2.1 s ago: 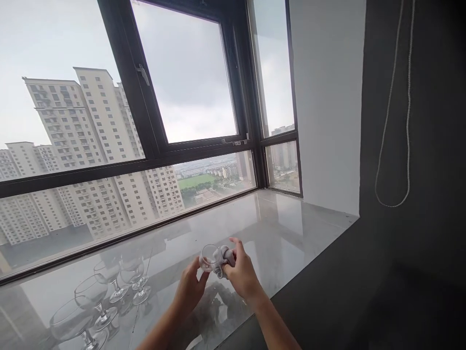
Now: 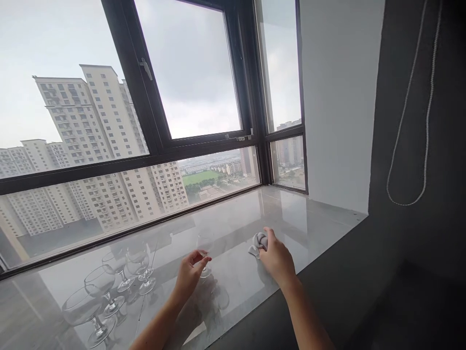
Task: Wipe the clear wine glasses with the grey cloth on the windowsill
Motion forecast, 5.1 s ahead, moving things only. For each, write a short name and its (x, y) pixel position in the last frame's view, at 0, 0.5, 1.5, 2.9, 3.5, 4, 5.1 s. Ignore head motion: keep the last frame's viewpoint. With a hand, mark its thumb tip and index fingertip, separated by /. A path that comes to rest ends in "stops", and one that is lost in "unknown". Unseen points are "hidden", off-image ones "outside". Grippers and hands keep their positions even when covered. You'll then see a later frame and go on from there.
clear wine glass: (202, 252) (201, 251) (204, 250) (208, 243) (211, 237) stops
left hand: (209, 257)/(208, 257) (207, 254)/(204, 260) (208, 257)/(207, 254) (209, 269)/(213, 261) (212, 276)/(219, 262) (218, 273)/(223, 260) (213, 268)/(216, 256)
right hand: (263, 247)/(263, 229) (255, 250)/(257, 233) (254, 245)/(258, 234) (254, 246)/(257, 235) (254, 245)/(257, 236) stops

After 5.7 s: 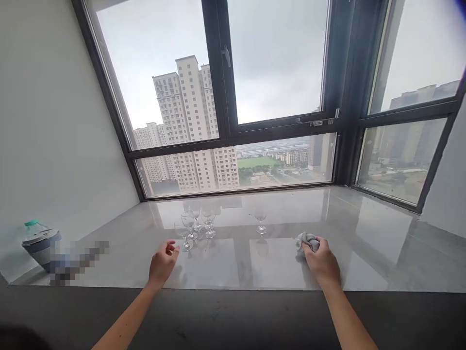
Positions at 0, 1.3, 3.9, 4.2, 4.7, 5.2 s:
clear wine glass: (181, 233) (181, 233) (181, 233) (181, 233) (189, 224) (231, 238)
left hand: (178, 247)/(176, 247) (184, 251)/(183, 245) (183, 247)/(183, 243) (182, 246)/(178, 241) (191, 235)/(190, 239) (233, 239)/(233, 241)

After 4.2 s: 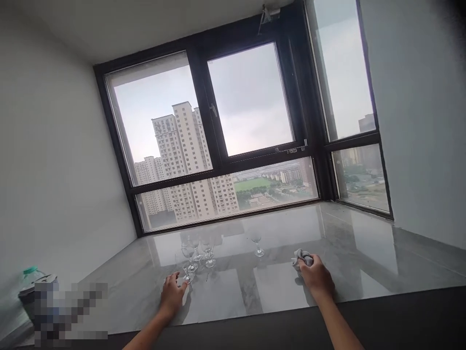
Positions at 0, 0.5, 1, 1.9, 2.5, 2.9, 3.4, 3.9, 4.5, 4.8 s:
grey cloth: (301, 260) (303, 260) (302, 259) (291, 237) (284, 248) (273, 245) (265, 250) (268, 251) (286, 245) (291, 250)
clear wine glass: (182, 262) (191, 253) (231, 261) (259, 244) (272, 252) (265, 251) (260, 255) (263, 256) (270, 247) (256, 239)
left hand: (184, 279)/(180, 274) (193, 265)/(192, 270) (233, 263)/(234, 266) (259, 252)/(262, 255) (268, 259)/(268, 264) (265, 256)/(265, 263) (263, 259)/(265, 262) (263, 260)/(265, 264) (263, 251)/(266, 252) (258, 241)/(264, 247)
right hand: (301, 257)/(305, 259) (302, 258)/(307, 259) (302, 258)/(305, 258) (291, 232)/(300, 228) (284, 249)/(291, 240) (271, 246)/(275, 234) (262, 253)/(267, 236) (270, 257)/(267, 238) (285, 248)/(290, 235) (287, 250)/(298, 240)

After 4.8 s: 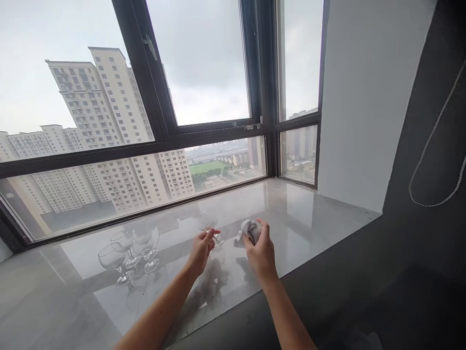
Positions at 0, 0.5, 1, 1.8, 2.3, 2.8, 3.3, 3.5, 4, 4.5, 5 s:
grey cloth: (249, 232) (243, 233) (246, 232) (247, 234) (246, 240) (243, 243) (240, 240) (240, 240) (245, 235) (251, 231) (257, 230)
clear wine glass: (211, 227) (212, 228) (213, 232) (214, 231) (216, 237) stops
clear wine glass: (144, 249) (144, 249) (144, 249) (144, 249) (144, 249) (148, 248) (148, 250) (151, 244) (186, 232) (214, 249) (219, 250)
left hand: (214, 228)/(220, 233) (220, 234)/(219, 244) (220, 239)/(216, 251) (218, 243)/(218, 248) (182, 238)/(182, 234) (158, 227)/(133, 221) (154, 235)/(129, 224) (163, 231)/(143, 218) (195, 229)/(177, 216) (218, 243)/(211, 224) (227, 250)/(217, 225)
right hand: (246, 233)/(256, 220) (246, 231)/(253, 224) (247, 231)/(255, 224) (248, 232)/(255, 225) (251, 233)/(258, 226) (246, 234)/(254, 228) (242, 233)/(250, 227) (242, 232)/(251, 226) (251, 229)/(257, 222) (259, 227)/(265, 220) (264, 225)/(270, 218)

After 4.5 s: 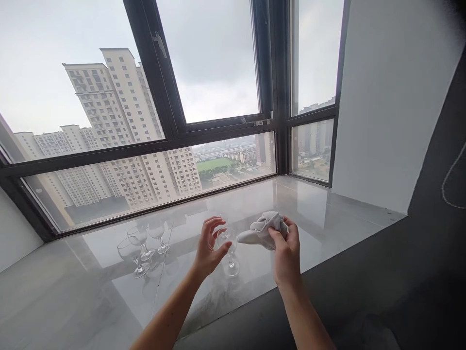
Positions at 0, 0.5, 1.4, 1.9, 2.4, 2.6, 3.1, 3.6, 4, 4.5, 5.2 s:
grey cloth: (264, 229) (269, 228) (274, 227) (256, 235) (253, 234) (252, 236) (256, 235) (256, 236) (252, 238) (256, 238) (247, 249)
clear wine glass: (225, 246) (230, 247) (243, 250) (243, 249) (241, 247) (242, 248) (242, 247) (241, 245) (241, 246) (245, 249) (226, 237)
left hand: (230, 241)/(222, 221) (239, 247)/(228, 223) (242, 257)/(242, 246) (243, 257)/(245, 241) (246, 255)/(244, 238) (246, 256)/(244, 239) (244, 254)/(242, 237) (243, 252)/(241, 237) (243, 252)/(242, 237) (250, 259)/(247, 251) (232, 238)/(228, 237)
right hand: (272, 225)/(277, 218) (278, 224)/(283, 217) (283, 225)/(287, 216) (257, 235)/(260, 219) (254, 234)/(262, 215) (252, 236)/(260, 216) (256, 233)/(273, 211) (259, 241)/(268, 212) (258, 242)/(261, 213) (262, 236)/(273, 212) (254, 242)/(257, 225)

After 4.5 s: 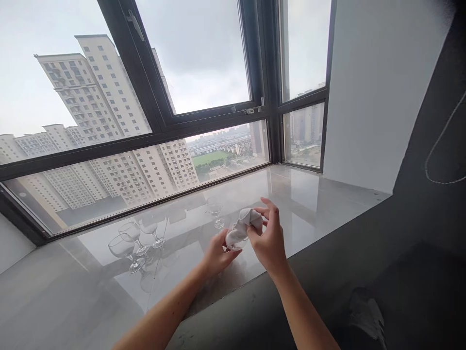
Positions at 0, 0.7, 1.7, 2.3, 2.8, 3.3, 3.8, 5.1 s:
grey cloth: (245, 226) (238, 237) (259, 222) (260, 223) (251, 230) (240, 232) (247, 226) (216, 228)
clear wine glass: (234, 237) (215, 228) (223, 232) (223, 232) (222, 239) (222, 239) (222, 239) hidden
clear wine glass: (123, 248) (123, 248) (123, 248) (123, 248) (123, 248) (124, 256) (204, 225) (205, 238)
left hand: (242, 247)/(238, 239) (223, 228)/(220, 227) (232, 235)/(228, 233) (230, 236)/(227, 230) (156, 259)/(154, 259) (138, 248)/(130, 248) (198, 234)/(195, 220) (205, 244)/(203, 228)
right hand: (251, 224)/(261, 200) (244, 230)/(247, 214) (263, 216)/(271, 205) (263, 216)/(271, 206) (254, 221)/(263, 209) (245, 223)/(254, 208) (254, 218)/(262, 204) (215, 230)/(219, 208)

